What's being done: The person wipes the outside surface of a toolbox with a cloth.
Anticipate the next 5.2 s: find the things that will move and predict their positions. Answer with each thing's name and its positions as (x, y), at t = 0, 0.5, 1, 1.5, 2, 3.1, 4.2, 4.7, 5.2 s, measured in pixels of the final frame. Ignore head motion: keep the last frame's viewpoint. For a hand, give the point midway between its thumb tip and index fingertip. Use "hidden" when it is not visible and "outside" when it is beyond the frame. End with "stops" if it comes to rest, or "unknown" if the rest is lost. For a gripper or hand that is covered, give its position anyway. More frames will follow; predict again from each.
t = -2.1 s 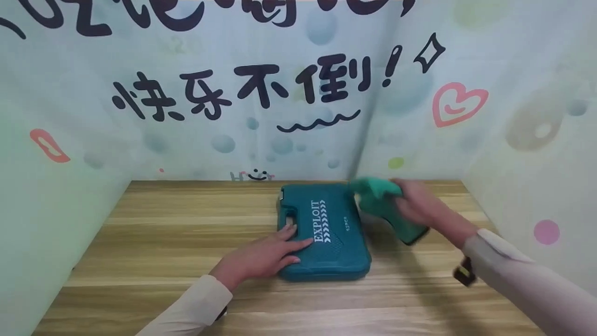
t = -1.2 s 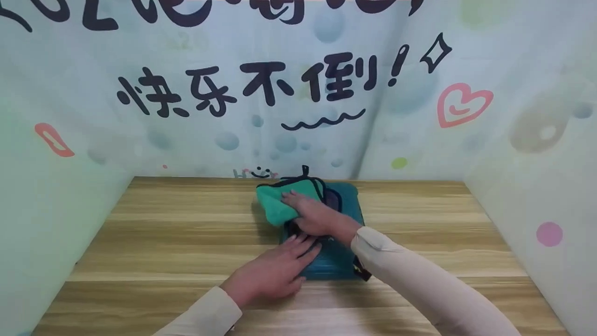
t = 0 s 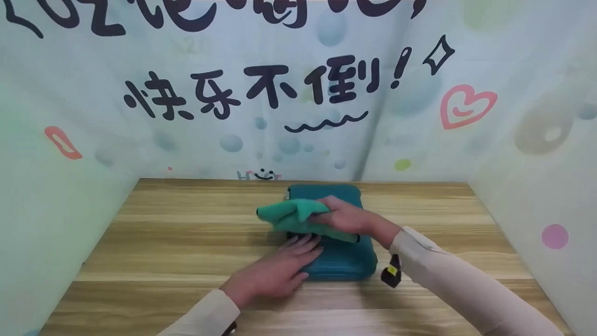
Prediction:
teal plastic toolbox: (329, 232) (329, 232) (328, 233) (311, 233) (294, 237) (335, 243) (323, 241) stops
green cloth with black trim: (304, 217) (370, 195) (411, 214) (436, 219) (439, 218) (426, 223) (384, 193) (336, 202) (327, 200)
left hand: (314, 255) (286, 209) (289, 217) (276, 202) (309, 191) (384, 232) (355, 264) (338, 270) unknown
right hand: (303, 211) (374, 174) (418, 190) (443, 197) (447, 197) (434, 203) (383, 182) (336, 198) (320, 197)

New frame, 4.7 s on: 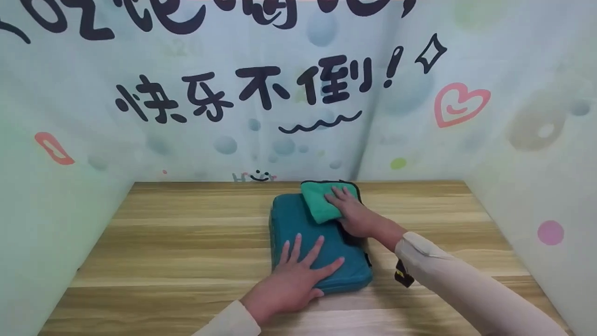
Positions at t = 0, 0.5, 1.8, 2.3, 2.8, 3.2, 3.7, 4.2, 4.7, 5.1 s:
green cloth with black trim: (331, 203) (322, 200) (293, 200) (292, 204) (294, 229) (296, 247) (300, 258) (305, 266) (328, 270) (333, 260)
right hand: (332, 199) (315, 198) (284, 198) (285, 206) (288, 235) (291, 252) (298, 264) (306, 274) (330, 277) (336, 262)

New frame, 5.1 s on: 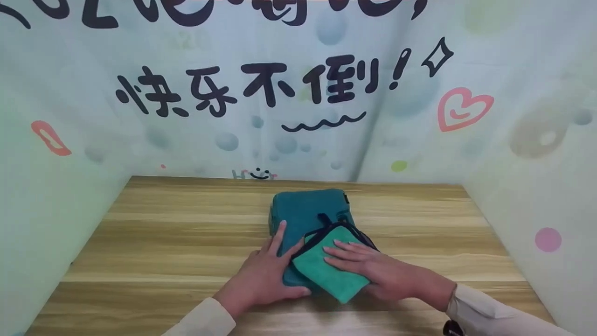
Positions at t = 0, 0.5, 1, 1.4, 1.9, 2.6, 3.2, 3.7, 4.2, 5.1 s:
green cloth with black trim: (334, 260) (326, 219) (332, 196) (347, 192) (350, 190) (358, 207) (355, 231) (353, 236) (353, 220) (356, 203)
left hand: (306, 257) (308, 258) (308, 258) (307, 255) (318, 249) (320, 249) (315, 250) (312, 250) unknown
right hand: (337, 263) (326, 220) (329, 190) (338, 181) (345, 180) (350, 206) (353, 227) (353, 233) (350, 215) (350, 194)

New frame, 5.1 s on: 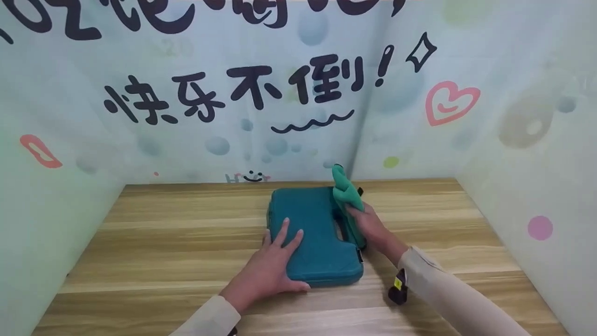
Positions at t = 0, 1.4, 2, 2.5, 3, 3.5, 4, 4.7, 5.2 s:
green cloth with black trim: (349, 201) (356, 237) (327, 251) (316, 243) (316, 229) (315, 217) (322, 199) (350, 193) (416, 181)
right hand: (343, 193) (349, 229) (321, 253) (308, 244) (309, 228) (309, 215) (315, 197) (345, 188) (416, 158)

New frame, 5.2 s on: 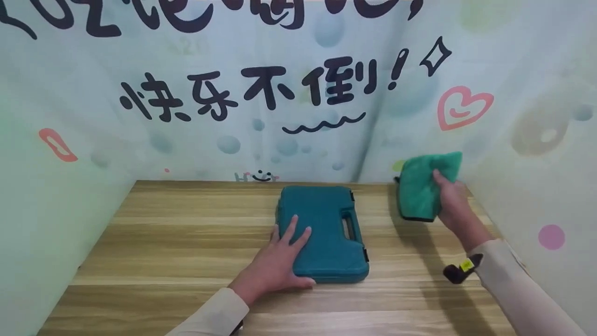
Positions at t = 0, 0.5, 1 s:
green cloth with black trim: (426, 186) (421, 207) (416, 227)

